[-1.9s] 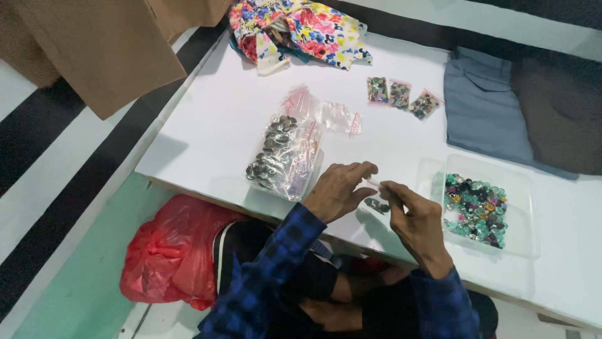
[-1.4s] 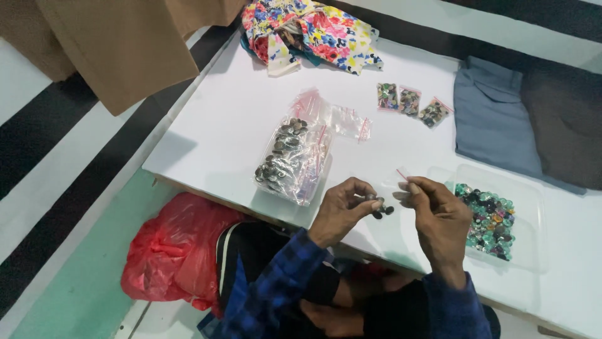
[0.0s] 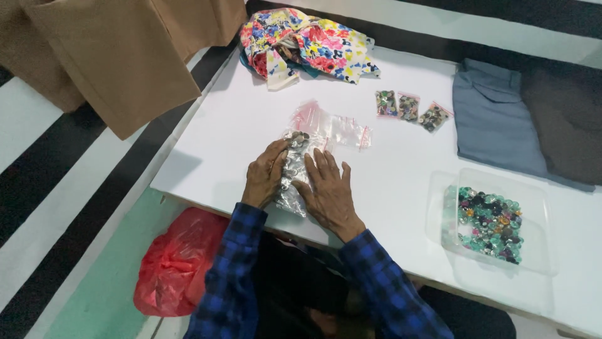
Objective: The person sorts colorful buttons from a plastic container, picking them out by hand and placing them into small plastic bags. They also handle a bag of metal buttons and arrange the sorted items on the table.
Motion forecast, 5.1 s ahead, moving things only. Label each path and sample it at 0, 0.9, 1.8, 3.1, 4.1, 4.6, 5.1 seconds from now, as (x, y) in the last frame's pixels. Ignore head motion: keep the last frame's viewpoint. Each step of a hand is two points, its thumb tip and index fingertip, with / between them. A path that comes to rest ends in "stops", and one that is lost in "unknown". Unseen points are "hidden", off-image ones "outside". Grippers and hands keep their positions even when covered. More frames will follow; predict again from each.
left hand: (287, 153)/(290, 142) (274, 149)/(282, 140) (279, 155)/(282, 140) (290, 160)/(289, 149) (284, 155)/(283, 142) (484, 218)/(489, 206) (469, 227)/(484, 205)
right hand: (292, 183)/(305, 156) (308, 181)/(309, 152) (302, 185)/(308, 154) (299, 186)/(308, 159) (337, 181)/(346, 162) (513, 203)/(507, 193) (511, 215)/(500, 202)

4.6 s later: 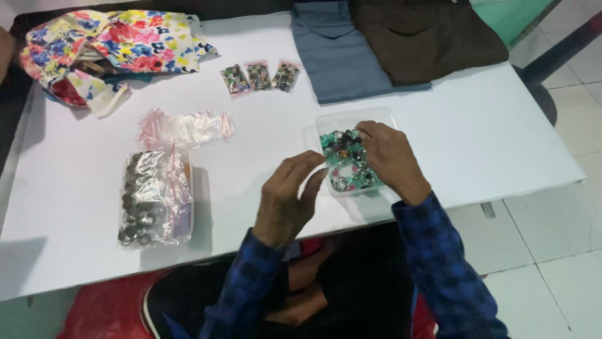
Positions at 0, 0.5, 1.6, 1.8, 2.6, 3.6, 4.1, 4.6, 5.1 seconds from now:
left hand: (325, 171)/(324, 158) (352, 167)/(355, 142) (359, 142)/(363, 130) (362, 138)/(369, 119) (347, 149)/(354, 146) (333, 158)/(344, 149) (338, 149)/(347, 136) (331, 132)/(341, 128) (326, 142)/(337, 136)
right hand: (362, 135)/(357, 128) (373, 143)/(363, 135) (379, 116)/(368, 117) (381, 115)/(371, 118) (384, 123)/(375, 118) (375, 141)/(368, 136) (363, 158)/(366, 148) (369, 148)/(365, 144) (378, 142)/(365, 136)

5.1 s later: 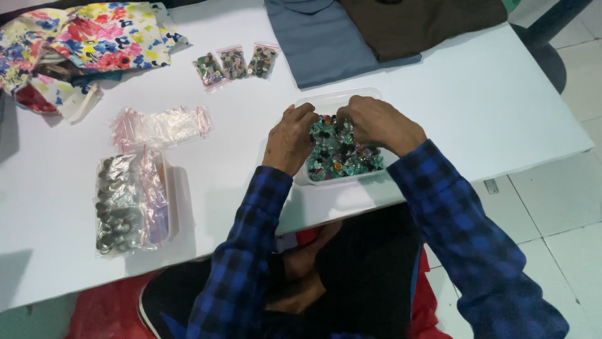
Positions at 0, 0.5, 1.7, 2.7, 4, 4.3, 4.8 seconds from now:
dark round button: hidden hidden hidden (327, 113) (247, 184) stops
dark round button: hidden hidden hidden (333, 113) (254, 181) stops
left hand: (308, 129)/(318, 121) (309, 134)/(318, 122) (323, 134)/(335, 123) (329, 119)/(331, 107) (244, 189)/(242, 182) stops
right hand: (359, 125)/(346, 120) (359, 157)/(336, 161) (369, 135)/(354, 135) (341, 120)/(329, 108) (249, 185)/(248, 178) (250, 183)/(249, 176) (251, 184)/(251, 172)

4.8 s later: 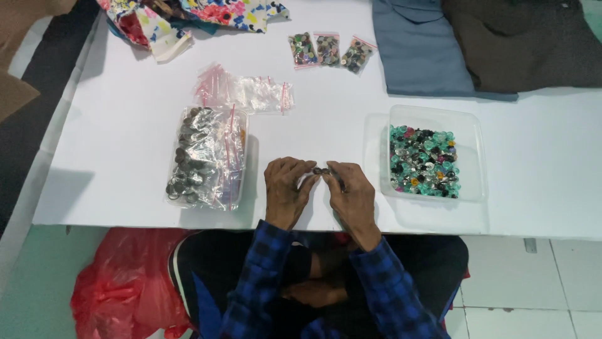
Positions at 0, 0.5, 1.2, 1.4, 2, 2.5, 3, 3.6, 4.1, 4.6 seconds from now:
dark round button: hidden hidden hidden hidden hidden hidden (435, 132) (319, 195) (315, 180) (316, 181)
dark round button: hidden hidden hidden hidden hidden hidden (450, 134) (331, 192) (323, 181) (325, 181)
left hand: (317, 176)/(315, 165) (359, 171)/(358, 159) (403, 146)/(408, 145) (401, 145)/(408, 141) (407, 144)/(421, 133) (424, 134)/(429, 133) (441, 135)/(438, 132) (318, 196)/(318, 195) (317, 186)/(311, 181) (317, 187)/(311, 179)
right hand: (326, 173)/(330, 162) (419, 178)/(419, 168) (436, 148)/(436, 145) (442, 150)/(439, 148) (464, 144)/(460, 135) (462, 139)/(458, 132) (455, 138)/(453, 131) (335, 192)/(334, 189) (326, 184)/(329, 175) (326, 185)/(333, 170)

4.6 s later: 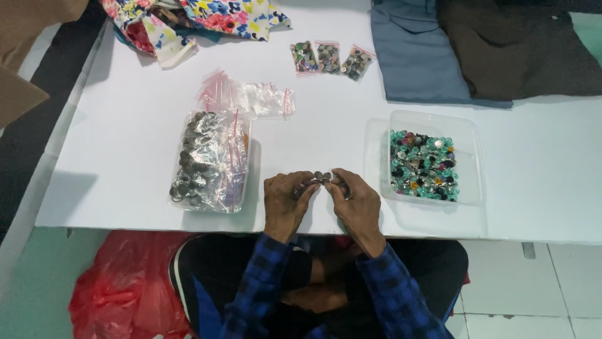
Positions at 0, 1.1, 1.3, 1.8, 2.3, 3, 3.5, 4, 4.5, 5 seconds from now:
dark round button: hidden hidden hidden hidden hidden hidden hidden hidden (434, 141) (407, 122)
left hand: (318, 187)/(313, 178) (320, 185)/(313, 176) (322, 185)/(315, 176) (324, 185)/(316, 176) (334, 184)/(329, 172) (397, 155)/(408, 152) (400, 145)/(402, 150) (399, 149)/(410, 141) (425, 141)/(433, 136) (404, 122)/(407, 114)
right hand: (327, 185)/(334, 171) (328, 184)/(335, 171) (328, 184)/(334, 170) (330, 184)/(336, 169) (397, 186)/(401, 173) (431, 154)/(428, 148) (442, 151)/(431, 149) (426, 151)/(420, 148) (435, 142)/(432, 139) (405, 128)/(411, 116)

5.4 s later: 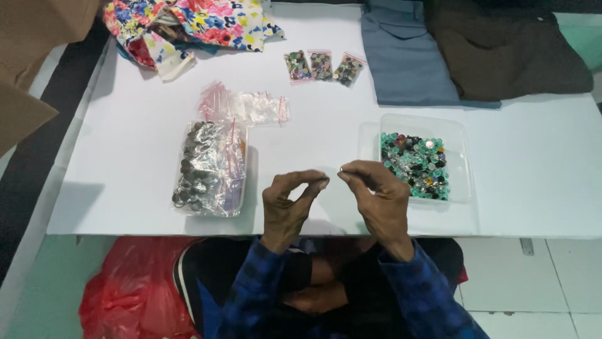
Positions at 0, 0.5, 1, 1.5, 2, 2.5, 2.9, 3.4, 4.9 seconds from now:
dark round button: (327, 180) (307, 188) (308, 186) (307, 185) (307, 184) (308, 184) (309, 183) (312, 185) (313, 189)
dark round button: (340, 171) (329, 191) (327, 187) (326, 186) (325, 186) (325, 185) (326, 185) (319, 187) (324, 192)
left hand: (327, 182)/(323, 174) (307, 192)/(304, 182) (307, 186)/(307, 182) (307, 184)/(305, 181) (306, 186)/(308, 178) (310, 189)/(306, 178) (313, 190)/(305, 179) (309, 189)/(312, 183) (317, 198)/(313, 180)
right hand: (341, 174)/(345, 168) (332, 191)/(332, 186) (331, 189)/(330, 185) (329, 187)/(330, 182) (328, 186)/(327, 179) (328, 186)/(328, 179) (329, 185)/(329, 179) (324, 188)/(323, 183) (327, 191)/(329, 186)

